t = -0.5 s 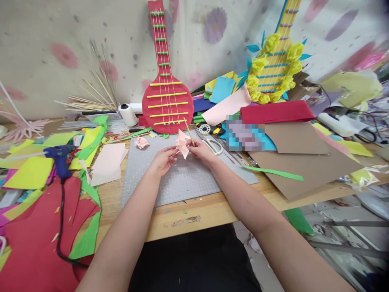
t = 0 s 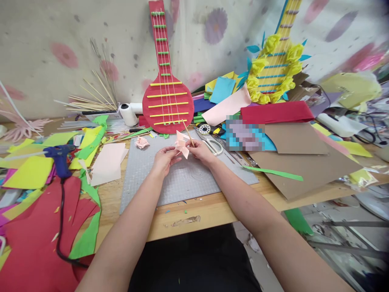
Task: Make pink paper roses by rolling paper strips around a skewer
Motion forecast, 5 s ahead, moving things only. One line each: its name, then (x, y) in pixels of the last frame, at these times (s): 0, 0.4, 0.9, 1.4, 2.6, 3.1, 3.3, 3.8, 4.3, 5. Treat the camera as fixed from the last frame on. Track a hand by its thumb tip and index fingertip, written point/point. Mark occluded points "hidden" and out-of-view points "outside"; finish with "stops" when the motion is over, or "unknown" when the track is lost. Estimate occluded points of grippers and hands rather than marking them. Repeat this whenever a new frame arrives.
pink folded paper flower: (182, 144) (180, 145) (180, 144) (177, 148) (171, 142) (169, 140) (169, 140) (170, 140) (168, 142) (164, 143)
wooden skewer: (189, 135) (188, 135) (186, 134) (184, 134) hidden (177, 149) (179, 148) (179, 150) (179, 150) (174, 152)
left hand: (180, 150)/(176, 148) (182, 151)/(179, 149) (178, 148)/(176, 147) (179, 150)/(173, 148) (173, 147)/(174, 147) (170, 147)/(170, 142) (170, 148)/(172, 142) (171, 146)/(174, 141) (171, 142)/(173, 141) (168, 144)/(167, 142)

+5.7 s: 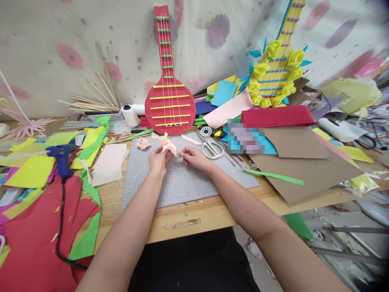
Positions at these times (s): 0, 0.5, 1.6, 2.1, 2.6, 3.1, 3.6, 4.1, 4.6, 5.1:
pink folded paper flower: (167, 145) (167, 140) (175, 145) (172, 144) (170, 143) (174, 138) (174, 140) stops
wooden skewer: (177, 155) (176, 151) (183, 166) (182, 163) (178, 152) stops
left hand: (169, 145)/(168, 144) (169, 145)/(168, 145) (176, 149)/(179, 146) (172, 144)/(171, 143) (170, 144)/(168, 145) (172, 144)/(170, 144) (172, 147)/(170, 145) (169, 146)/(168, 144) (168, 147)/(167, 143) (168, 147)/(165, 144)
right hand: (179, 154)/(181, 157) (180, 154)/(182, 158) (183, 148)/(184, 148) (181, 152)/(183, 148) (180, 155)/(181, 156) stops

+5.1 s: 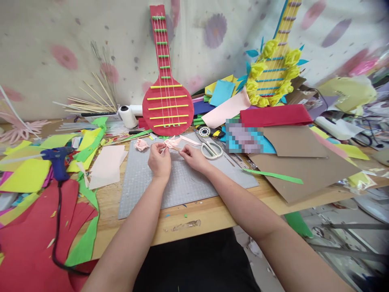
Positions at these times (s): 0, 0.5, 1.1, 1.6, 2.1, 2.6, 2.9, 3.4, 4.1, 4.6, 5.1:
left hand: (167, 148)/(163, 145) (165, 150)/(159, 145) (168, 147)/(161, 144) (166, 149)/(158, 143) (166, 150)/(157, 144) (171, 148)/(159, 145) (169, 149)/(157, 148) (165, 150)/(155, 148) (167, 150)/(163, 144) stops

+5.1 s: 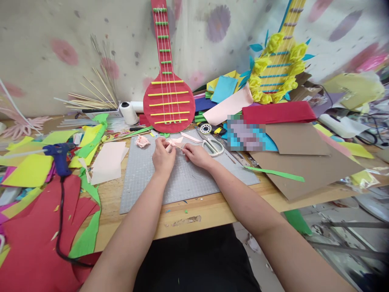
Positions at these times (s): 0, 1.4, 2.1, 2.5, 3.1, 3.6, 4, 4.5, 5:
pink folded paper flower: (173, 144) (162, 138) (176, 146) (177, 147) (179, 148) stops
wooden skewer: (179, 147) (176, 147) (184, 135) (182, 133) (178, 145) (175, 143) stops
left hand: (173, 148)/(166, 139) (161, 144)/(153, 139) (161, 150)/(163, 143) (173, 154)/(177, 148) (175, 152)/(178, 147) (176, 152)/(179, 148) (174, 153)/(179, 147) (176, 153)/(180, 145) (176, 150)/(181, 144)
right hand: (183, 150)/(183, 155) (185, 151)/(186, 152) (186, 146)/(186, 147) (185, 143)/(185, 139) (181, 154)/(181, 150) stops

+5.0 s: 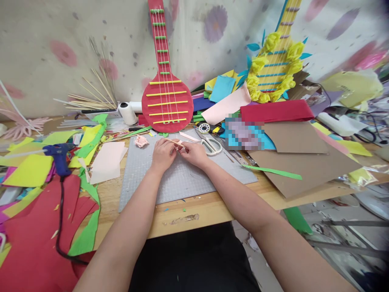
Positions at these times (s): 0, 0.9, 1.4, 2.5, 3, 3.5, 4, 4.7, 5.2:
pink folded paper flower: (179, 146) (178, 147) (178, 148) (178, 151) (178, 152) (181, 153) (178, 152) stops
wooden skewer: (174, 142) (184, 148) hidden (188, 152) hidden hidden hidden hidden hidden
left hand: (174, 150)/(180, 143) (175, 150)/(178, 141) (175, 152)/(177, 141) (158, 144)/(153, 135) (175, 151)/(173, 144) (180, 152)/(176, 151) (178, 149)/(175, 150) (177, 148)/(175, 151) (174, 147)/(174, 151)
right hand: (181, 151)/(178, 149) (181, 150)/(180, 150) (181, 148)/(180, 151) (189, 143)/(188, 144) (183, 148)/(186, 150) (179, 149)/(188, 153) (181, 148)/(183, 149) (180, 152)/(180, 149) (179, 151)/(179, 150)

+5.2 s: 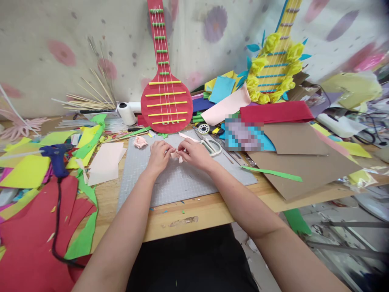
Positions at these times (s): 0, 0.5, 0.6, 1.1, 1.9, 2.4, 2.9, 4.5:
pink folded paper flower: (176, 155) (177, 153) (176, 153) (177, 149) (178, 147) (175, 139) (182, 140) (183, 140)
left hand: (174, 148)/(174, 152) (174, 148)/(174, 150) (173, 147)/(174, 149) (179, 147)/(175, 147) (174, 142)/(175, 145) (173, 140)/(174, 143) (178, 144)/(180, 145) (177, 143)/(176, 143)
right hand: (179, 152)/(179, 151) (180, 150)/(180, 151) (180, 150)/(180, 151) (183, 146)/(182, 148) (180, 145)/(179, 146) (177, 147)/(175, 145) (181, 145)/(181, 142) (180, 144)/(184, 138)

